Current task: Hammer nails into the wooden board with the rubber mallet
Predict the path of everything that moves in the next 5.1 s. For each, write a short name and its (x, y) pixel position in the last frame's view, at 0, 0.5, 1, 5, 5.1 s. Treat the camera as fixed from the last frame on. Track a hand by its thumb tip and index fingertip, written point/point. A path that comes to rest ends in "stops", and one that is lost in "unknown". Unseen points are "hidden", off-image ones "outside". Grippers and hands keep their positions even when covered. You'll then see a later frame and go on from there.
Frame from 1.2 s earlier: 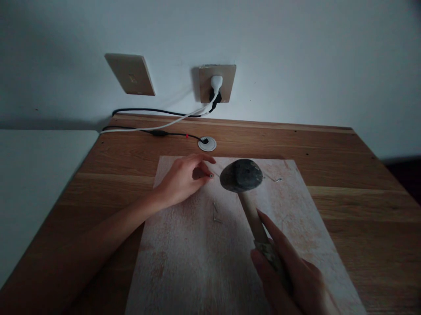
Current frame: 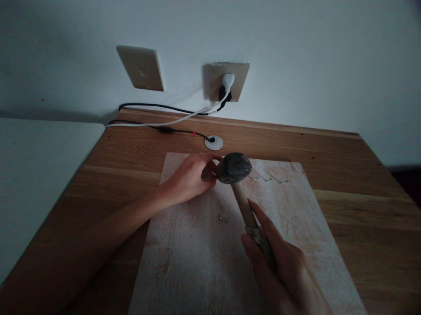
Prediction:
black rubber mallet with wooden handle: (241, 197) (241, 196) (247, 196) (252, 201) (239, 197)
left hand: (210, 177)/(225, 164) (211, 176)/(223, 166) (213, 176)/(223, 166) (205, 175)/(211, 167) (203, 176)/(210, 167)
right hand: (248, 233)/(245, 205) (250, 234)/(246, 203) (253, 231)/(250, 204) (256, 239)/(251, 207) (249, 236)/(245, 204)

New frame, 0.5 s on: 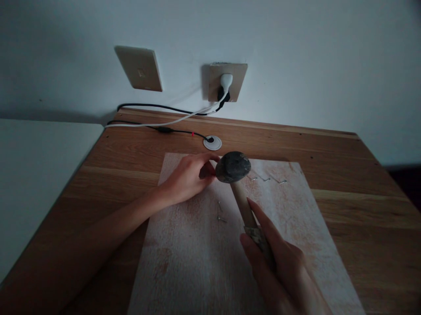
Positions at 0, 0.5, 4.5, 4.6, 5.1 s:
black rubber mallet with wooden handle: (241, 196) (246, 195) (252, 200) (239, 197) (227, 191)
left hand: (210, 175)/(222, 166) (213, 176)/(223, 165) (204, 175)/(211, 167) (203, 175)/(210, 167) (202, 176)/(213, 160)
right hand: (249, 233)/(245, 203) (253, 231)/(250, 203) (256, 239)/(251, 206) (249, 235)/(245, 204) (234, 229)/(232, 198)

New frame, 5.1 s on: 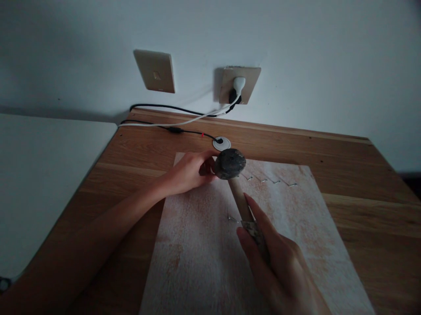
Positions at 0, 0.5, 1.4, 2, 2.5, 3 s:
black rubber mallet with wooden handle: (237, 191) (237, 191) (237, 193) (258, 203) (273, 210) (274, 210)
small metal nail: (232, 220) (232, 220) (232, 220) (232, 220) (217, 196) (204, 175)
left hand: (212, 175)/(223, 161) (211, 175)/(219, 165) (209, 174)/(220, 161) (210, 178)/(216, 165) (238, 230)/(236, 235) (200, 173)/(203, 177)

